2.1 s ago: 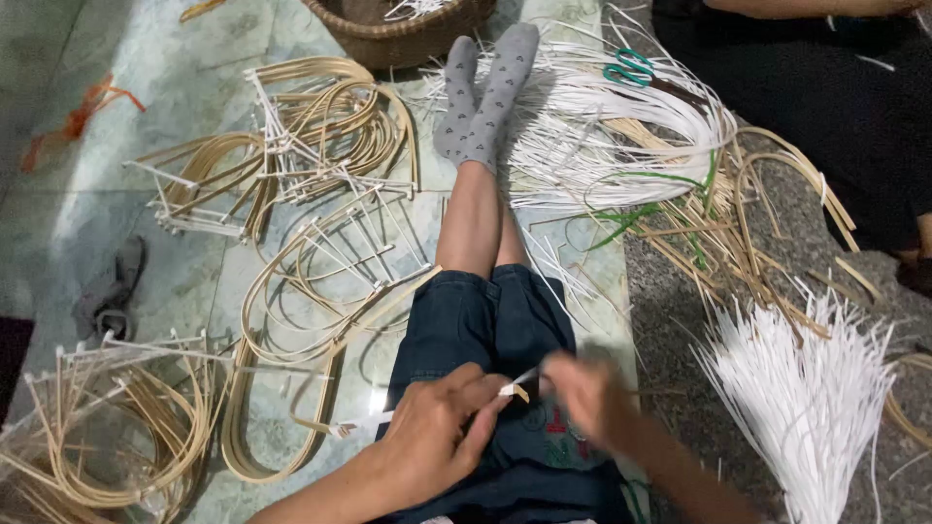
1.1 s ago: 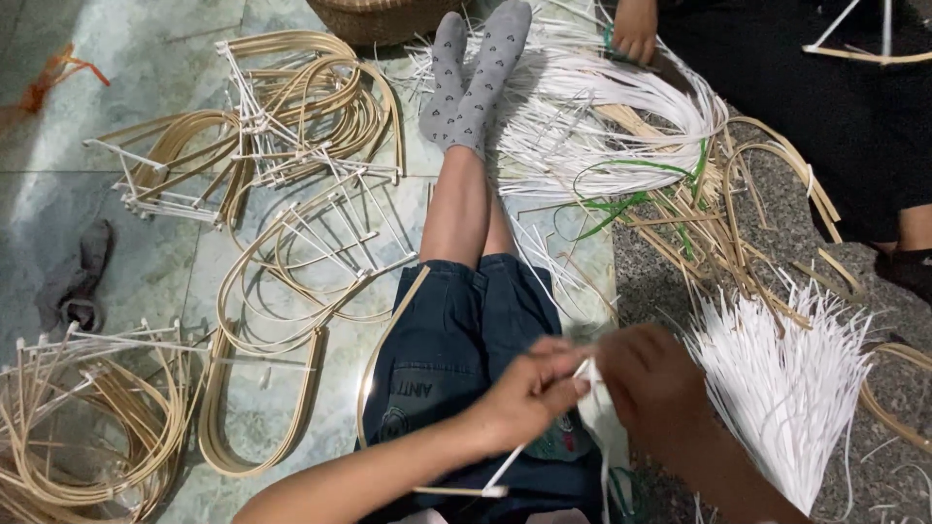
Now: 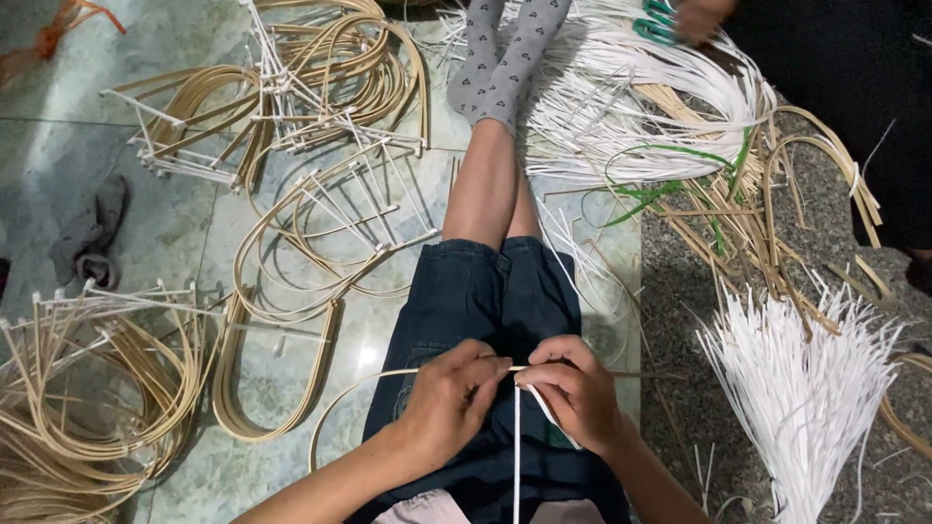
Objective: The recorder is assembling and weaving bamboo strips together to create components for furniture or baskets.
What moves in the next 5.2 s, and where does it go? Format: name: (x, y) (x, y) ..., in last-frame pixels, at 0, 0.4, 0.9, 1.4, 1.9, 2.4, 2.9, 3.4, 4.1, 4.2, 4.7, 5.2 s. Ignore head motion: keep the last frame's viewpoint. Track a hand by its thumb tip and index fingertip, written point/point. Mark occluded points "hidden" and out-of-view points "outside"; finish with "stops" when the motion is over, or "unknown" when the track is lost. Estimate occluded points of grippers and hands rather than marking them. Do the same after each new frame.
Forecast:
bent bamboo frame with white-wrapped crossbar: (364, 381) (362, 389) (360, 394) (363, 402) (363, 402) (366, 401) (360, 406) (377, 381) (511, 432) (514, 438) (498, 393) (533, 414)
white binding strip: (550, 415) (566, 409) (536, 374) (559, 365) (537, 442) (556, 410) (539, 364) (565, 356) (539, 367) (542, 369) (550, 381) (563, 378)
left hand: (494, 379)/(507, 364) (495, 394)/(514, 376) (509, 415)/(519, 409) (496, 424)/(533, 395) (492, 427)/(529, 393) (498, 427)/(529, 403) (486, 436)/(526, 403) (486, 335)/(502, 324) (512, 378)/(530, 362) (511, 377)/(530, 361) (484, 323)/(495, 313) (506, 343)/(520, 328)
right hand: (527, 382)/(523, 377) (530, 367)/(533, 366) (536, 353)/(532, 360) (591, 379)/(588, 397) (551, 462)/(542, 458) (549, 450)/(546, 442) (561, 344)/(556, 364) (597, 384)/(597, 367) (541, 377)/(547, 363) (542, 373)/(544, 364) (590, 438)/(582, 423) (557, 360)/(554, 351)

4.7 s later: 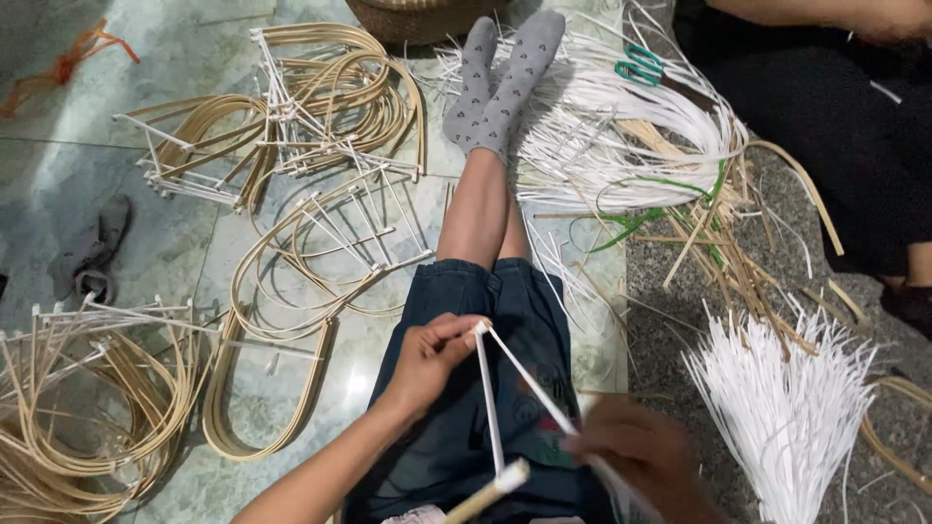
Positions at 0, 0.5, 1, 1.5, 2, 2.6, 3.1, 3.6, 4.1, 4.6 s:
bent bamboo frame with white-wrapped crossbar: (491, 408) (524, 428) (526, 438) (529, 453) (442, 405) (517, 474) (500, 504) (432, 223) (377, 193) (443, 221)
white binding strip: (542, 396) (552, 392) (543, 384) (572, 451) (480, 350) (470, 373) (502, 428) (471, 291) (496, 339) (493, 320)
green-handled scissors: hidden hidden (617, 480) (617, 480) (617, 480) (617, 480) (617, 480) (617, 480) (617, 480) (626, 497)
left hand: (478, 339)/(489, 329) (499, 357)/(513, 343) (502, 364)/(519, 354) (520, 393)/(536, 383) (505, 380)/(527, 367) (517, 429)/(533, 429) (520, 473)/(555, 467) (395, 254)/(409, 240) (421, 257)/(423, 252) (456, 312)/(465, 296)
right hand: (579, 453)/(572, 437) (548, 375)/(546, 366) (551, 372)/(551, 367) (535, 384)/(537, 374) (557, 392)/(548, 382) (534, 394)/(529, 374) (473, 338)/(484, 339) (659, 304)/(628, 315) (582, 459)/(588, 456) (615, 505)/(629, 489)

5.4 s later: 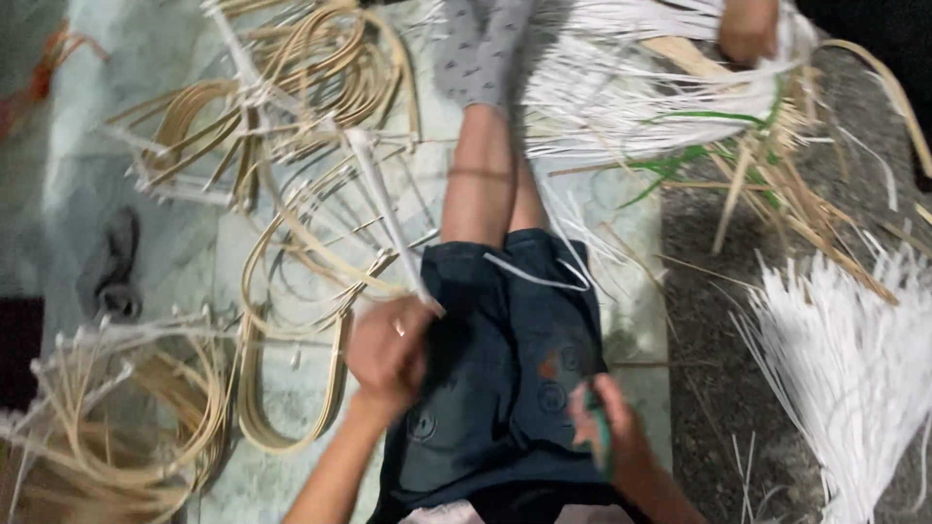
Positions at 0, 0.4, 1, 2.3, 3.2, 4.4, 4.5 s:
green-handled scissors: (594, 415) hidden hidden (674, 467) stops
long curved bamboo strip: hidden hidden hidden (370, 263) (447, 311) (446, 320) (444, 320)
short straight bamboo stick: hidden hidden hidden (709, 252) (611, 324) hidden hidden
left hand: (416, 321)/(423, 304) (413, 283)/(416, 270) (421, 289)/(421, 277) (416, 356)/(421, 342) (578, 333)/(600, 319) (602, 348)/(611, 318) (604, 348)/(613, 318)
right hand: (590, 400)/(575, 402) (663, 436)/(685, 428) (648, 427)/(654, 419) (718, 247)/(716, 244) (633, 321)/(608, 318) (718, 298)/(731, 294) (721, 287)/(735, 286)

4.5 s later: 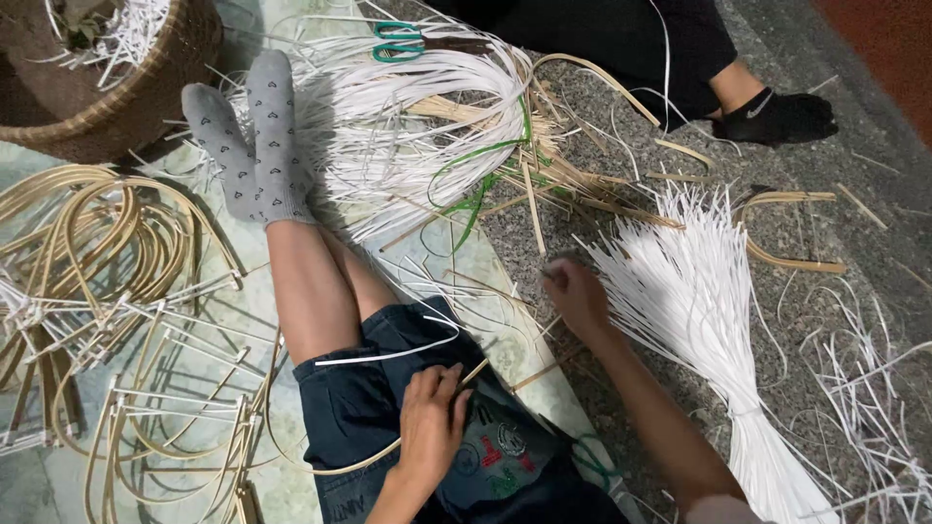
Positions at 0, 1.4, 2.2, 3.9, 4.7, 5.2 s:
long curved bamboo strip: (299, 463) (205, 504) (176, 517) hidden (170, 465) (148, 448)
short straight bamboo stick: hidden (295, 434) (278, 431) hidden (301, 470) (225, 523)
white binding strip: hidden hidden hidden hidden (588, 372) (393, 424)
left hand: (465, 395)/(459, 364) (344, 484)/(338, 457) (356, 502)/(331, 480) unknown
right hand: (540, 281)/(550, 274) (388, 426)/(372, 427) (384, 478)/(377, 467) outside (554, 313)/(550, 308) (531, 370)/(528, 366)

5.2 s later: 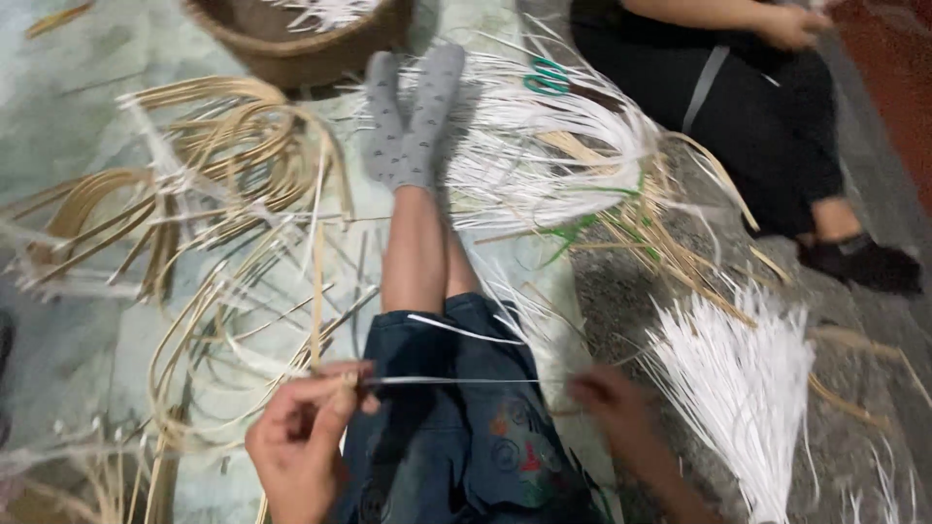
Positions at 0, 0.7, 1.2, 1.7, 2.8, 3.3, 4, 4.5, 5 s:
long curved bamboo strip: (316, 298) (318, 426) (335, 411) (341, 423) (328, 390) (338, 399) (322, 394) (281, 396) (279, 395)
short straight bamboo stick: (347, 386) (424, 459) (415, 417) (424, 420) (421, 435) (429, 434) (438, 430) (433, 427) (442, 426)
white binding strip: (466, 381) (510, 458) (460, 391) (467, 400) (500, 402) (498, 394) (519, 438) (514, 446) (508, 443)
left hand: (351, 393)/(355, 382) (496, 465)/(500, 459) (434, 412)/(437, 400) (443, 416)/(447, 396) (483, 446)/(489, 431) (490, 436)/(494, 428) (504, 436)/(523, 410) (502, 434)/(512, 408) (504, 439)/(513, 412)
right hand: (580, 394)/(577, 390) (469, 398)/(455, 392) (476, 396)/(468, 386) (469, 405)/(471, 399) (499, 395)/(504, 392) (501, 378)/(513, 371) (518, 470)/(516, 453) (525, 487)/(514, 487) (519, 479)/(508, 485)

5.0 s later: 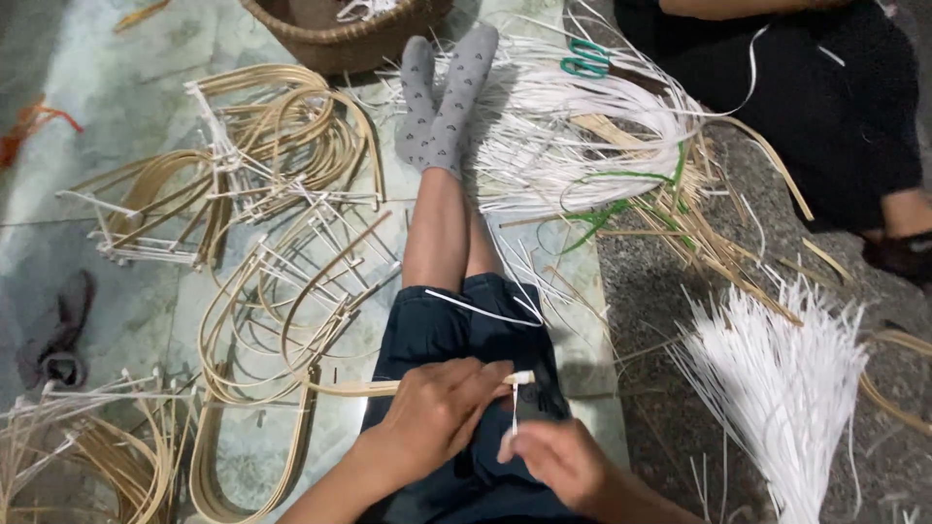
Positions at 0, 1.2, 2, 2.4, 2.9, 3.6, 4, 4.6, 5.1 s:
long curved bamboo strip: (284, 349) (452, 323) (382, 303) (380, 280) (385, 276) (396, 250) (409, 255) (402, 249) (405, 247)
short straight bamboo stick: (437, 384) (440, 428) (531, 437) (340, 329) (385, 276) (409, 294) (476, 310) (428, 297) (460, 282)
white binding strip: (514, 410) (459, 475) (517, 421) (463, 323) (446, 354) (410, 399) (373, 377) (450, 343) (375, 377)
left hand: (497, 400)/(506, 373) (464, 471)/(458, 441) (444, 444)/(459, 404) (325, 376)/(326, 360) (349, 371)/(348, 352) (387, 394)/(388, 374) (400, 400)/(389, 374) (367, 395)/(371, 380) (392, 396)/(389, 370)
right hand: (524, 445)/(513, 451) (435, 397)/(425, 381) (605, 461)/(613, 435) (683, 284)/(672, 277) (768, 283)/(762, 261) (434, 403)/(422, 391) (376, 360)/(371, 349) (507, 264)/(504, 258) (375, 359)/(375, 350)

